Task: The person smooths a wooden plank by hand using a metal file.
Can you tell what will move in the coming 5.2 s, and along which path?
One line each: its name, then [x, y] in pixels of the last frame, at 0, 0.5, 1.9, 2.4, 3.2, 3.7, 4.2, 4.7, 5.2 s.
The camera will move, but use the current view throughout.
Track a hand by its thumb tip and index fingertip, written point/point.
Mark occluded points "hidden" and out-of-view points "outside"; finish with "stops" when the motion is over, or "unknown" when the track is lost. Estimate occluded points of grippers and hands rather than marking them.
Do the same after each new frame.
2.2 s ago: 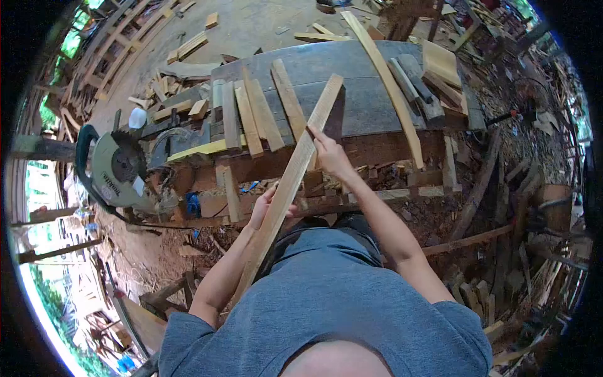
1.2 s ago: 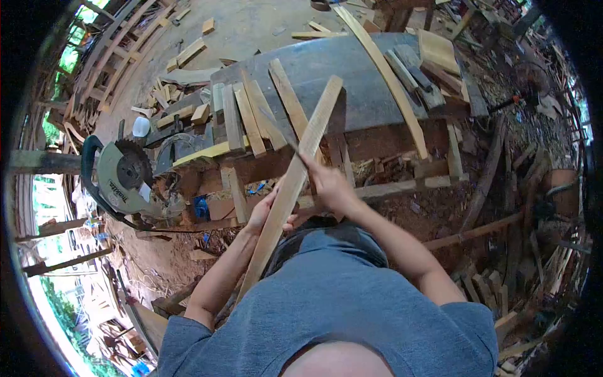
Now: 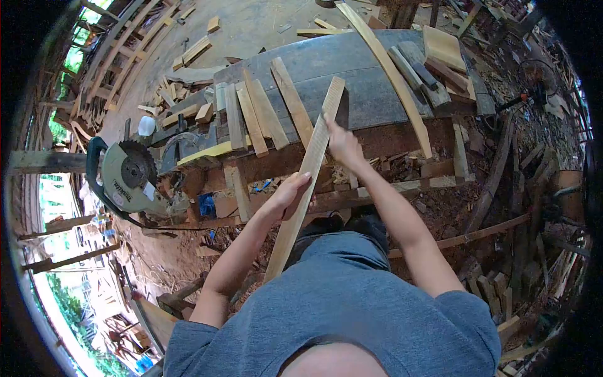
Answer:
long wooden plank: [305, 180] [301, 179] [313, 168] [323, 160] [324, 157] [333, 147] [324, 161] stops
metal file: [320, 111] [317, 112] [327, 106] [325, 90] [327, 81] [331, 77] [328, 93] [332, 83] [321, 103]
left hand: [310, 173]/[310, 182] [302, 179]/[306, 179] [323, 157]/[320, 153] [328, 158]/[325, 158] [328, 158]/[326, 159] [337, 152]/[331, 148] [333, 145]/[331, 146] stops
right hand: [331, 133]/[327, 115] [328, 129]/[324, 115] [339, 128]/[334, 113] [340, 108]/[334, 95] [344, 102]/[338, 95] [346, 100]/[341, 89] [348, 109]/[339, 100] [351, 112]/[344, 99] [353, 133]/[342, 119]

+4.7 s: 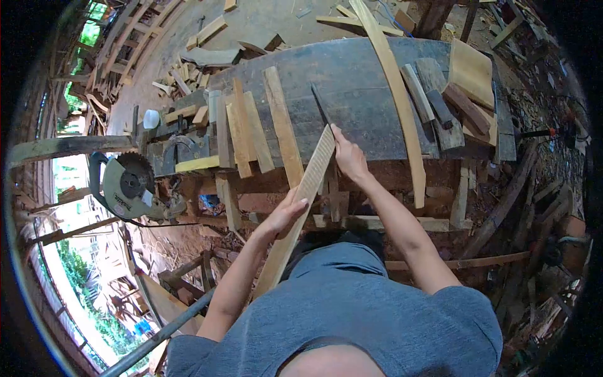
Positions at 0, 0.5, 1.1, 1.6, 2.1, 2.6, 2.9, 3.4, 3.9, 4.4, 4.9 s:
long wooden plank: [300, 209] [300, 206] [300, 209] [301, 208] [308, 196] [300, 196] [294, 200] [278, 211] [270, 214] [265, 219] [263, 218]
metal file: [322, 110] [304, 138] [324, 114] [323, 110] [325, 122] [289, 150] [304, 121] [276, 172] [257, 203] [266, 179] [267, 169]
left hand: [306, 201]/[305, 189] [306, 199]/[308, 188] [308, 201]/[308, 192] [308, 200]/[309, 191] [302, 185]/[317, 185] [301, 210]/[304, 189] [269, 219]/[296, 220] [265, 207]/[285, 218] [259, 205]/[278, 223] [255, 206]/[274, 222] [254, 205]/[274, 217]
right hand: [339, 148]/[334, 130] [334, 177]/[325, 158] [341, 151]/[337, 131] [342, 142]/[337, 124] [330, 158]/[333, 138] [323, 190]/[315, 169] [326, 147]/[322, 131] [296, 200]/[290, 179] [278, 240]/[270, 217] [280, 202]/[276, 180] [282, 198]/[279, 176]

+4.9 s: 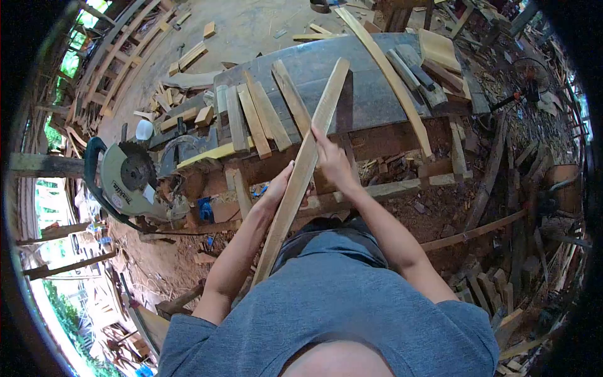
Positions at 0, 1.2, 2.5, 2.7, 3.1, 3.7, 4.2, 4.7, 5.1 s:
long wooden plank: [301, 172] [301, 180] [302, 175] [305, 171] [309, 170] [304, 166] [298, 178] [295, 186] [299, 182]
metal file: [304, 119] [304, 126] [290, 149] [289, 162] [297, 153] [293, 150] [283, 144] [299, 140] [302, 128]
left hand: [292, 158]/[312, 170] [293, 162]/[310, 179] [294, 150]/[312, 150] [300, 144]/[320, 154] [301, 143]/[323, 152] [298, 142]/[314, 143] [287, 162]/[306, 168] [287, 177]/[305, 188] [294, 167]/[314, 184]
right hand: [321, 145]/[315, 125] [320, 151]/[314, 131] [317, 185]/[308, 163] [315, 202]/[303, 177] [323, 193]/[313, 168] [320, 186]/[309, 163] [317, 189]/[306, 167] [316, 165]/[308, 145] [316, 144]/[310, 132]

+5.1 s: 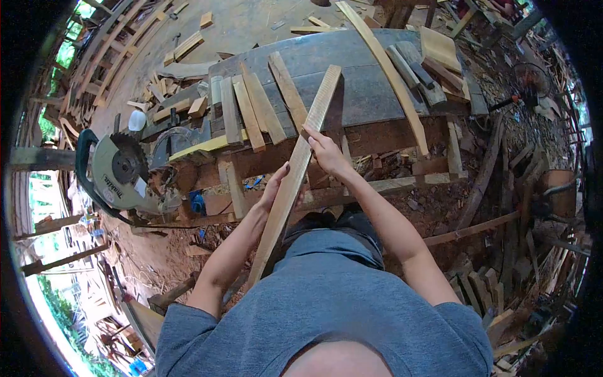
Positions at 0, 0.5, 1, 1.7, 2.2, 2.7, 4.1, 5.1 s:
long wooden plank: [293, 177] [292, 179] [288, 182] [290, 190] [290, 194] [288, 200] [280, 210] [289, 200]
metal file: [298, 123] [304, 112] [287, 138] [292, 141] [299, 148] [308, 144] [303, 146] [324, 103]
left hand: [289, 162]/[308, 180] [286, 163]/[302, 173] [282, 164]/[298, 173] [286, 165]/[303, 167] [298, 180]/[301, 170] [301, 185]/[298, 166] [285, 175]/[295, 168] [291, 172]/[298, 166]
right hand: [311, 139]/[306, 126] [317, 135]/[312, 121] [310, 173]/[303, 155] [316, 170]/[309, 153] [320, 183]/[312, 164] [324, 171]/[319, 149] [320, 169]/[314, 152] [335, 127]/[332, 116]

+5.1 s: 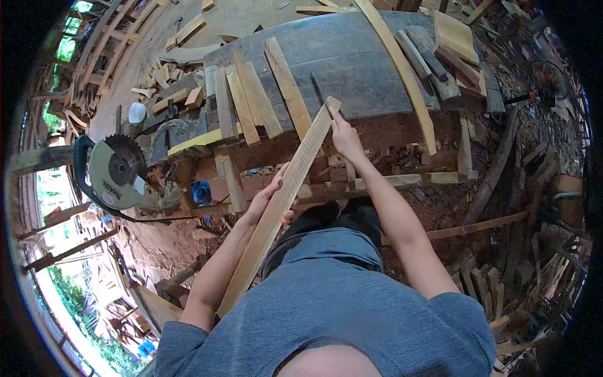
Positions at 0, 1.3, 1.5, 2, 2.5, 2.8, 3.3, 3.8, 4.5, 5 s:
long wooden plank: [279, 205] [286, 196] [284, 200] [285, 204] [277, 209] [287, 194] [284, 191] [277, 200] [279, 203] [287, 199]
metal file: [321, 96] [308, 111] [320, 90] [314, 116] [317, 91] [301, 124] [274, 136] [289, 140] [300, 105] [307, 110]
left hand: [280, 177]/[290, 168] [278, 174]/[299, 177] [279, 176]/[297, 181] [285, 179]/[292, 167] [266, 182]/[291, 180] [271, 196]/[291, 206] [267, 190]/[289, 206] [275, 221]/[281, 204] [264, 211]/[281, 209] [294, 194]/[294, 195]
right hand: [333, 122]/[331, 110] [332, 143]/[324, 124] [336, 126]/[331, 109] [327, 140]/[322, 121] [331, 110]/[327, 98] [318, 151]/[310, 130] [308, 184]/[298, 163] [308, 162]/[300, 144] [311, 123]/[309, 112] [320, 134]/[316, 121]

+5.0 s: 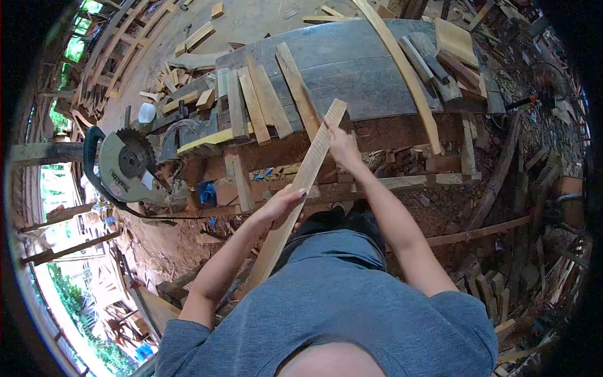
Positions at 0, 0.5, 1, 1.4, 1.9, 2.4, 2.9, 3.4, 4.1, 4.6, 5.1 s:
long wooden plank: [298, 193] [299, 191] [297, 191] [299, 190] [300, 184] [316, 168] [317, 166] [331, 138] [351, 104] [352, 106] [355, 122]
metal file: [318, 109] [323, 111] [318, 117] [323, 116] [355, 91] [381, 132] [377, 135] [392, 128] [406, 89] [392, 93] [402, 87]
left hand: [304, 188]/[304, 190] [305, 187]/[303, 190] [304, 188]/[304, 186] [306, 188]/[304, 191] [294, 175]/[311, 190] [317, 138]/[336, 151] [323, 172]/[324, 170] [329, 104]/[344, 122] [359, 105]/[347, 86] [361, 135]/[344, 129] [348, 144]/[370, 154]
right hand: [330, 132]/[326, 120] [333, 131]/[331, 117] [335, 143]/[331, 128] [338, 139]/[334, 124] [362, 112]/[361, 101] [385, 160]/[385, 149] [381, 165]/[383, 151] [404, 161]/[403, 146] [430, 120]/[423, 107] [419, 124]/[413, 108] [423, 116]/[416, 103]

